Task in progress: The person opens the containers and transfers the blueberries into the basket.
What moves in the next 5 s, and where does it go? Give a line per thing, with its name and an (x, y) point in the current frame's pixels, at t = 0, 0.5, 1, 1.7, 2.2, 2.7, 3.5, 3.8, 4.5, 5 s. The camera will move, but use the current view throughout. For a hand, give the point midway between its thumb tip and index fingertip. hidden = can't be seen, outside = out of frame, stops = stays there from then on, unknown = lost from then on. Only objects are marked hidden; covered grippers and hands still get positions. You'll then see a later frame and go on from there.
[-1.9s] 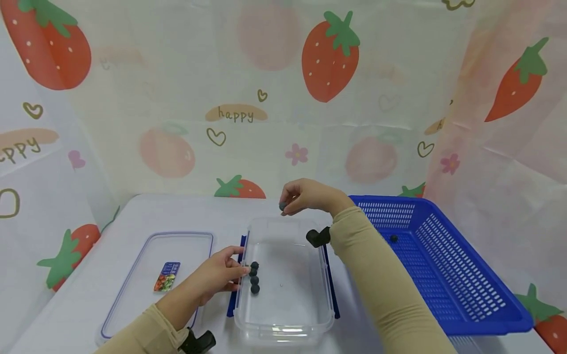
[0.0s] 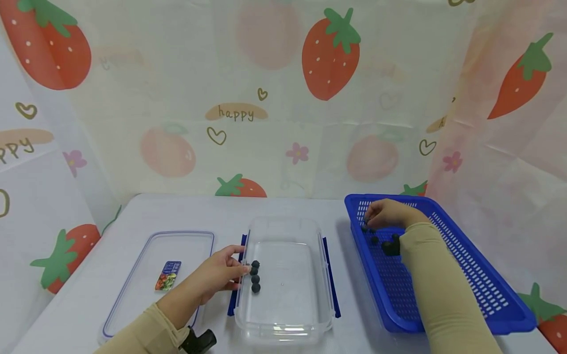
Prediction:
blueberry: (255, 265) (255, 265) (255, 265) (255, 265) (255, 265) (255, 265) (255, 261) (254, 259) (253, 257) (255, 239)
right hand: (359, 221) (359, 220) (358, 204) (308, 193) (265, 217) (255, 243) (256, 255) (255, 252) (253, 251) (256, 235)

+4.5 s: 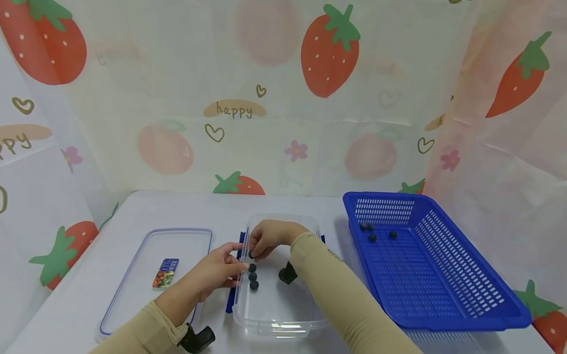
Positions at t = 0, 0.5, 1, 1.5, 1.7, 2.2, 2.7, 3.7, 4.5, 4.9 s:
blueberry: (252, 255) (254, 237) (296, 200) (355, 199) (363, 204) (363, 218) hidden hidden hidden hidden
right hand: (251, 249) (255, 232) (293, 201) (346, 198) (355, 204) (357, 216) (359, 215) (307, 199) (253, 241) (254, 252)

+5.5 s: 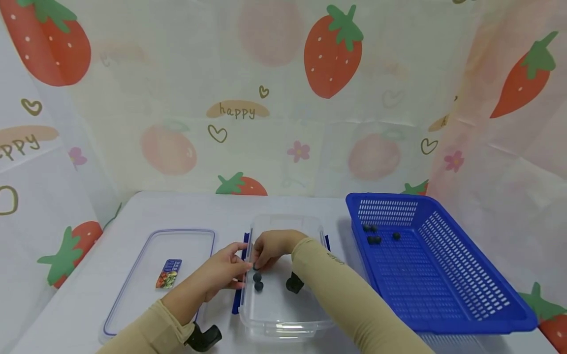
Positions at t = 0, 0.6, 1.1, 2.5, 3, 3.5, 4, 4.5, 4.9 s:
blueberry: (256, 266) (256, 264) (255, 259) (351, 194) (381, 206) (385, 216) hidden hidden hidden
right hand: (256, 260) (256, 259) (255, 254) (343, 196) (371, 207) (376, 214) (375, 209) (340, 194) (301, 202)

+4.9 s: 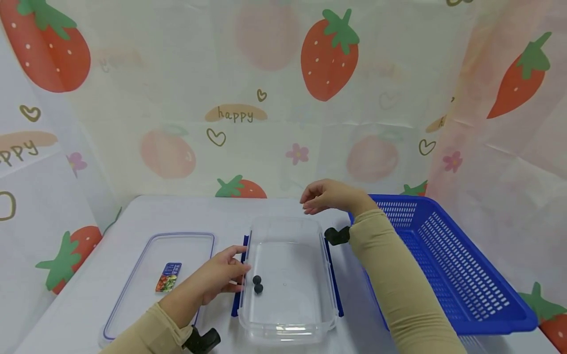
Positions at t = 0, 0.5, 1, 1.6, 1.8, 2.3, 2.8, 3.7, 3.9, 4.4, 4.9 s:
blueberry: (257, 280) (257, 280) (257, 280) (257, 280) (255, 278) (256, 287) (255, 286) (255, 265) (257, 256) (270, 228) (319, 206)
right hand: (299, 204) (261, 230) (256, 252) (260, 266) (258, 266) (260, 267) (260, 275) (256, 260) (258, 253) (269, 228) (315, 208)

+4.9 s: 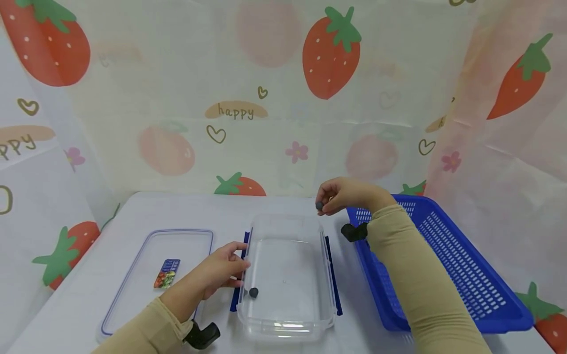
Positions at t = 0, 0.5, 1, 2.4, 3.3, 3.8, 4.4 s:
blueberry: (319, 205) (371, 208) (381, 220) hidden hidden hidden hidden
right hand: (315, 207) (361, 210) (372, 220) (273, 222) (256, 267) (257, 277) (258, 283)

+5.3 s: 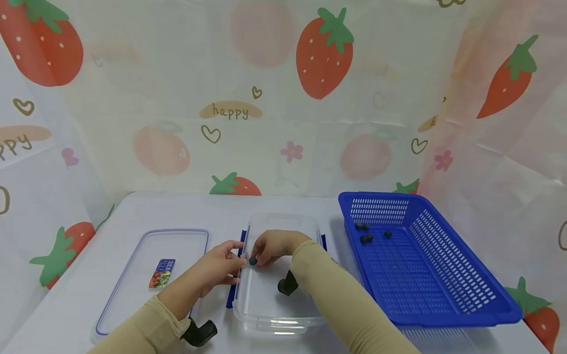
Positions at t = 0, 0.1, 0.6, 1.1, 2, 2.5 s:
blueberry: (252, 261) (253, 261) (252, 258) (252, 253) (295, 207) (351, 199)
right hand: (255, 257) (255, 257) (253, 253) (253, 248) (292, 207) (344, 200)

